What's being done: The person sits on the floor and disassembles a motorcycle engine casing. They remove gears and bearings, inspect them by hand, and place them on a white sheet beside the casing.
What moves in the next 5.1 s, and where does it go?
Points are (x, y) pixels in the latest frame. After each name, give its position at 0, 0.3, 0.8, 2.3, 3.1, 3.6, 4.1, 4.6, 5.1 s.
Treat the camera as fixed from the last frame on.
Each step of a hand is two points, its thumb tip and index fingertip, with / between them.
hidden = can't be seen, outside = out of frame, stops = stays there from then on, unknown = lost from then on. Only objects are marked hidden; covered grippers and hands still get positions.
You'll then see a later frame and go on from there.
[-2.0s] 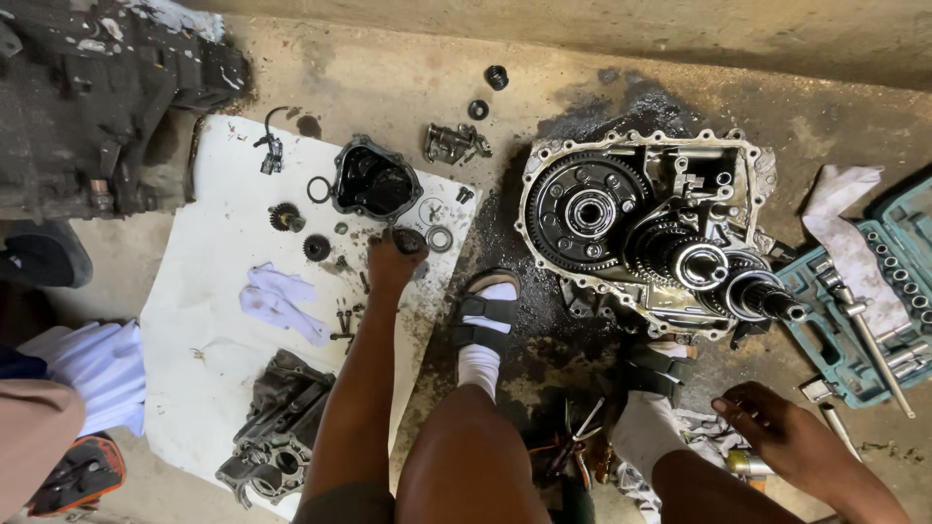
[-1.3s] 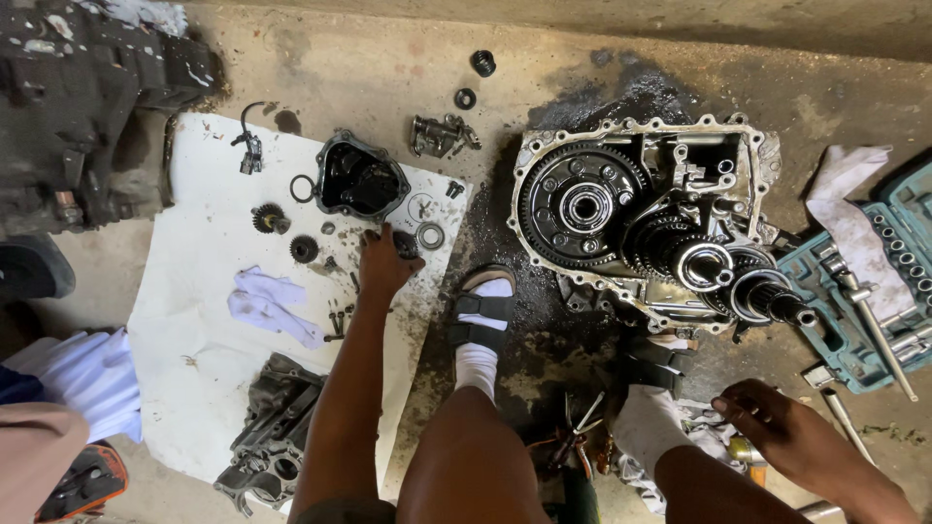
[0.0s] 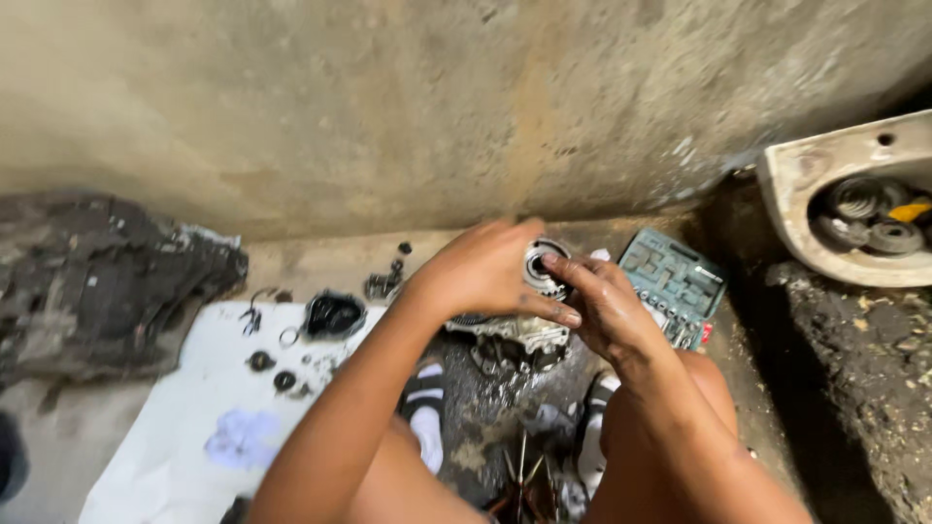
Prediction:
round synchronizer hub with grooved sleeve: (545, 266) (556, 222) (556, 304) (544, 323) (547, 340) (545, 342) (543, 343) (544, 329) (543, 342)
steel helical gear: (546, 268) (563, 224) (563, 306) (555, 323) (554, 341) (607, 316) (595, 324) (598, 334) (572, 347)
left hand: (557, 327)/(524, 253) (486, 176)/(556, 208) (544, 277)/(568, 277) (530, 306)/(545, 296) (540, 322)/(557, 319) (532, 319)/(563, 326) (527, 317)/(563, 328) (520, 311)/(554, 319) (520, 318)/(548, 320)
right hand: (555, 263)/(540, 274) (566, 191)/(544, 200) (565, 276)/(574, 284) (548, 343)/(553, 322) (550, 362)/(560, 318) (629, 314)/(605, 297) (610, 307)/(580, 305) (579, 332)/(580, 325) (561, 359)/(571, 322)

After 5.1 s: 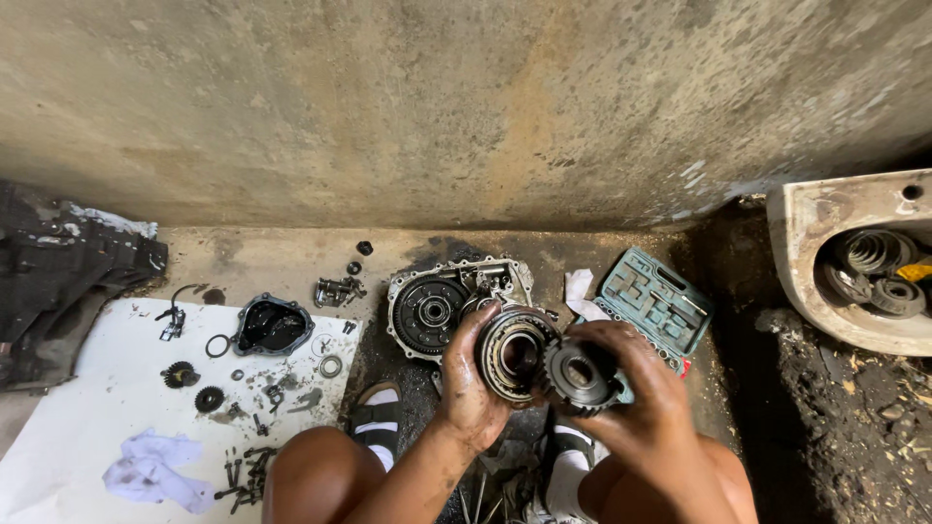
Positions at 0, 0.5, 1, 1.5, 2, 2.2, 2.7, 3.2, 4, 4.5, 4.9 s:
steel helical gear: (581, 376) (550, 359) (541, 355) (534, 368) (539, 372) (535, 383) stops
left hand: (481, 307)/(532, 316) (503, 316)/(551, 324) (505, 315)/(533, 312) (498, 319)/(537, 309) (499, 315)/(540, 316) (508, 321)/(542, 320) (517, 337)/(543, 332) stops
right hand: (554, 395)/(584, 326) (522, 390)/(556, 304) (536, 413)/(561, 333) (529, 420)/(533, 373) (541, 421)/(536, 377) (549, 424)/(533, 389) (554, 431)/(531, 395) (558, 435)/(541, 395) (549, 439)/(541, 396) (544, 440)/(539, 395) (541, 440)/(538, 394)

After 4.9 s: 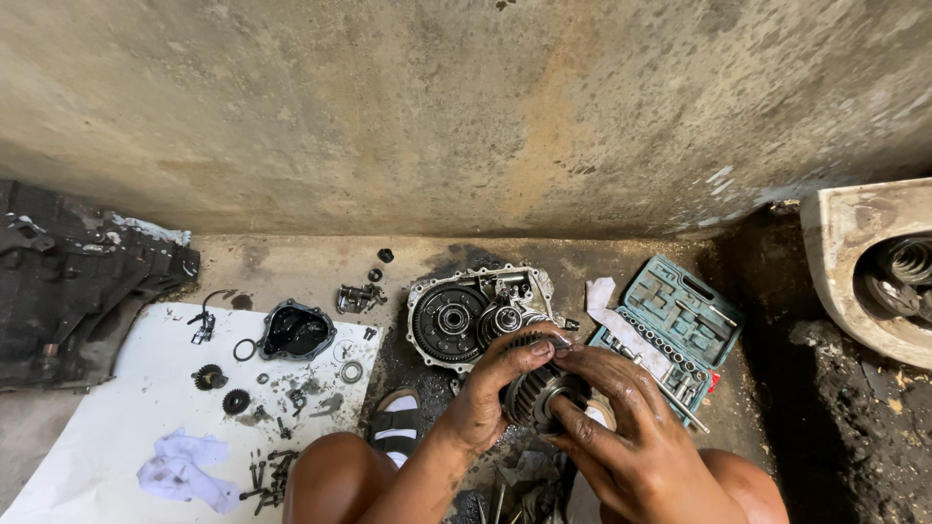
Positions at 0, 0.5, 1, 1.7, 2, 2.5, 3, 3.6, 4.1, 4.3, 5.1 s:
round synchronizer hub with grooved sleeve: (530, 378) (532, 384) (538, 392) (551, 398) (556, 400) (551, 395) (552, 404) stops
steel helical gear: (550, 399) (545, 395) (553, 400) (681, 358) (662, 367) (627, 415) (597, 422) (597, 429) stops
left hand: (536, 347)/(562, 338) (528, 345)/(556, 337) (530, 349)/(561, 343) (537, 340)/(593, 380) (534, 339)/(595, 385) (522, 341)/(568, 361) (530, 356)/(552, 364) (534, 363)/(560, 371) (526, 360)/(549, 367) (526, 361)/(552, 368) (528, 367)/(565, 368)
right hand: (555, 451)/(552, 404) (554, 442)/(545, 396) (557, 447)/(553, 397) (704, 349)/(657, 340) (699, 337)/(651, 339) (567, 455)/(597, 357) (545, 453)/(580, 357) (547, 461)/(584, 370) (545, 461)/(578, 377) (545, 458)/(583, 375) (534, 446)/(593, 381)

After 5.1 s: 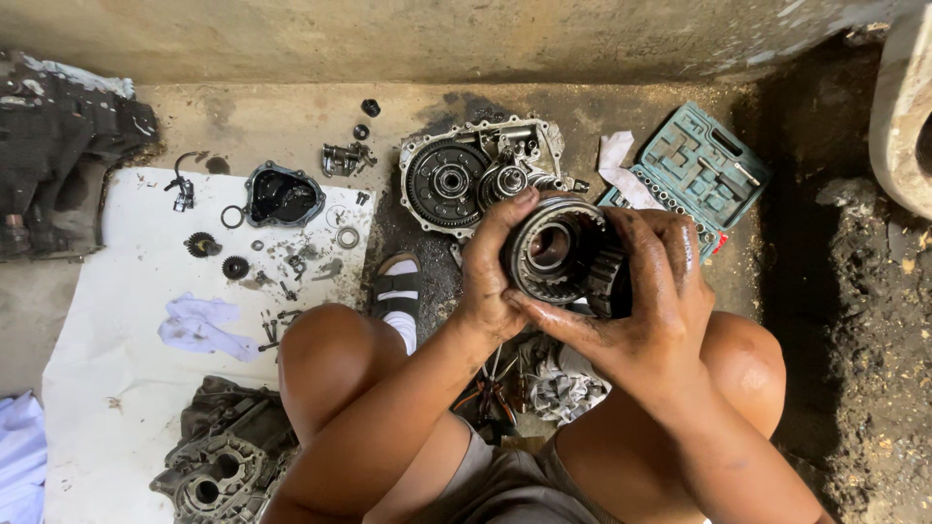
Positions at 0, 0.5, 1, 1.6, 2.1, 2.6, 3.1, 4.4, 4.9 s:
round synchronizer hub with grooved sleeve: (555, 249) (541, 247) (570, 239) (560, 258) (560, 157) (537, 164) (533, 168) (523, 145) (519, 148)
steel helical gear: (610, 281) (616, 283) (641, 271) (622, 290) (614, 184) (585, 176) (582, 187) (572, 169) (564, 172)
left hand: (522, 203)/(571, 205) (512, 191)/(545, 189) (548, 181)/(575, 188) (535, 195)/(563, 206) (523, 87)/(559, 95) (508, 105)/(545, 108) (506, 103)/(535, 108) (480, 91)/(529, 89) (473, 95)/(513, 96)
right hand: (524, 297)/(608, 214) (546, 318)/(604, 195) (567, 299)/(616, 187) (573, 321)/(612, 211) (558, 233)/(609, 81) (533, 245)/(571, 96) (536, 233)/(568, 89) (515, 210)/(567, 70) (508, 212)/(566, 72)

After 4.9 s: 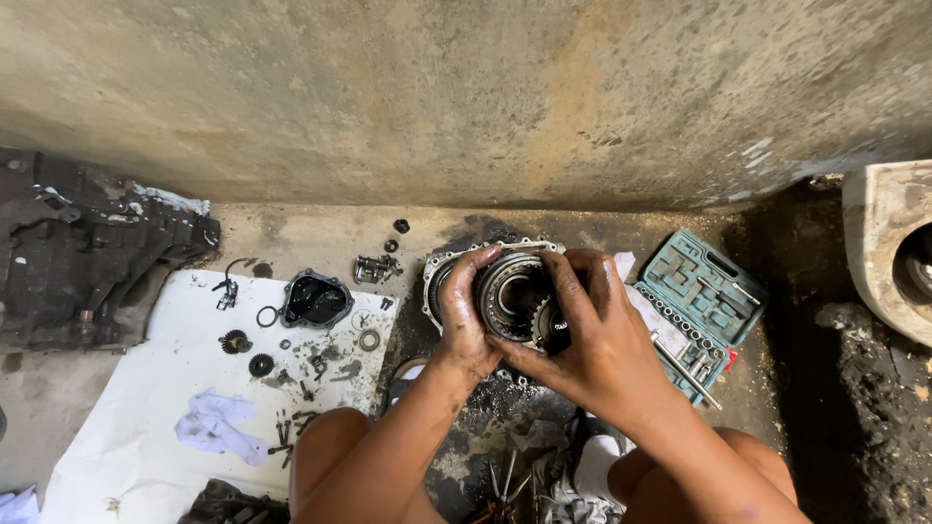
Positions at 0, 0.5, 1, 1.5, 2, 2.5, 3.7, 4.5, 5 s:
steel helical gear: (552, 323) (544, 322) (542, 323) (536, 325) (549, 332) (559, 327) (544, 330) (548, 327) (607, 287)
left hand: (482, 252)/(514, 253) (481, 248)/(514, 253) (480, 254)/(509, 257) (474, 252)/(503, 257) (482, 257)/(525, 259) (483, 262)/(529, 260) (468, 265)/(524, 265) (495, 297)/(524, 261) (491, 246)/(537, 255)
right hand: (507, 352)/(550, 250) (504, 356)/(545, 253) (501, 357)/(540, 258) (496, 357)/(537, 257) (503, 367)/(547, 264) (510, 369)/(559, 262) (497, 367)/(551, 265) (500, 367)/(553, 266) (557, 326)/(583, 246)

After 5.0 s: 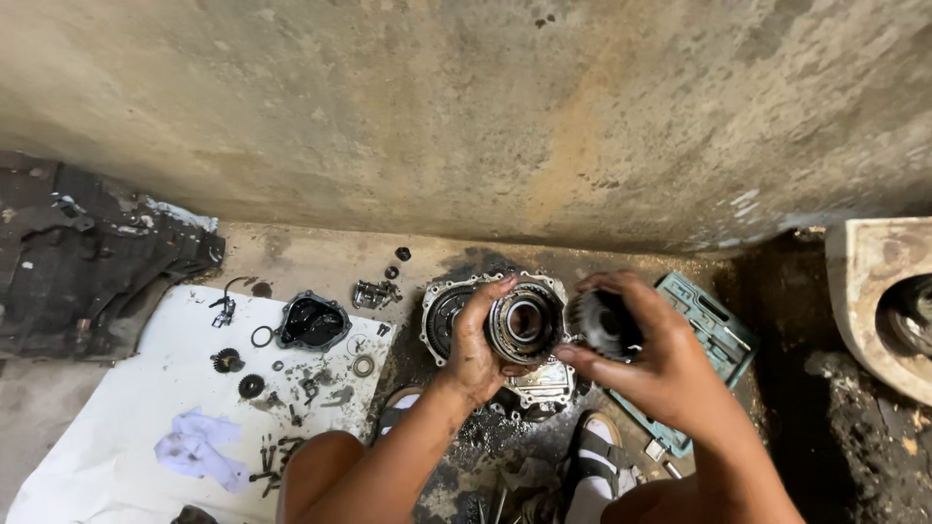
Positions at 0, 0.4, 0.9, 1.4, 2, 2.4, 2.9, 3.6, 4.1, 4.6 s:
round synchronizer hub with grooved sleeve: (524, 322) (533, 329) (519, 336) (508, 331) (504, 328) (509, 330) (518, 336) (521, 328) stops
steel helical gear: (607, 323) (558, 335) (538, 350) (529, 347) (524, 348) (530, 350) (533, 347) stops
left hand: (497, 279)/(541, 291) (528, 374)/(538, 304) (507, 308)/(546, 292) (491, 302)/(535, 293) (492, 317)/(533, 302) (497, 314)/(536, 300) (497, 290)/(543, 293) (504, 302)/(545, 285) (490, 298)/(541, 290) (491, 293)/(541, 288)
right hand: (559, 358)/(585, 284) (508, 374)/(560, 278) (522, 403)/(537, 292) (506, 393)/(557, 307) (491, 385)/(562, 318) (494, 390)/(565, 323) (525, 399)/(544, 296) (520, 393)/(555, 292) (523, 394)/(556, 299) (525, 394)/(560, 291)

